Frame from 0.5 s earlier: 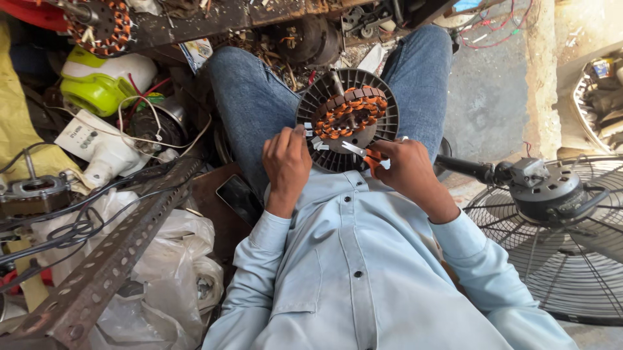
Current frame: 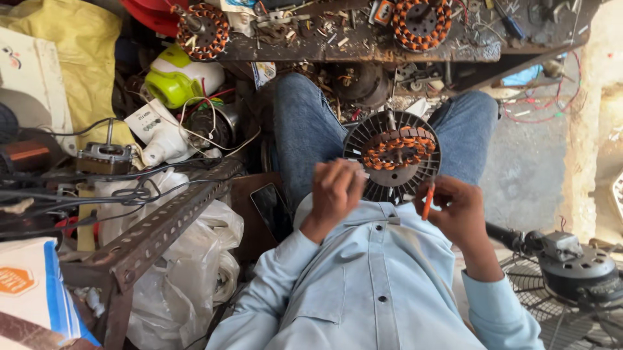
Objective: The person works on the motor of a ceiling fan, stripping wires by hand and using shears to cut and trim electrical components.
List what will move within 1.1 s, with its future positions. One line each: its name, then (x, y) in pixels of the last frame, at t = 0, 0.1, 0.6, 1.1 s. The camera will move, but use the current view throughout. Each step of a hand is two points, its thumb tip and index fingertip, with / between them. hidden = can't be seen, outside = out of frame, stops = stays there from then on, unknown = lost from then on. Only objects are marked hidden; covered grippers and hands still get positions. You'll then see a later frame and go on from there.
orange-handled scissors: (428, 199) (430, 203) (426, 215) (405, 212)
small white insulation piece: (361, 172) (363, 173) (376, 179) (391, 187)
left hand: (366, 174)/(363, 168) (388, 196)/(384, 187) (406, 202)/(405, 208) (389, 187)/(388, 191)
right hand: (417, 202)/(422, 193) (413, 206)/(419, 195) (411, 214)/(418, 204) (391, 234)/(404, 215)

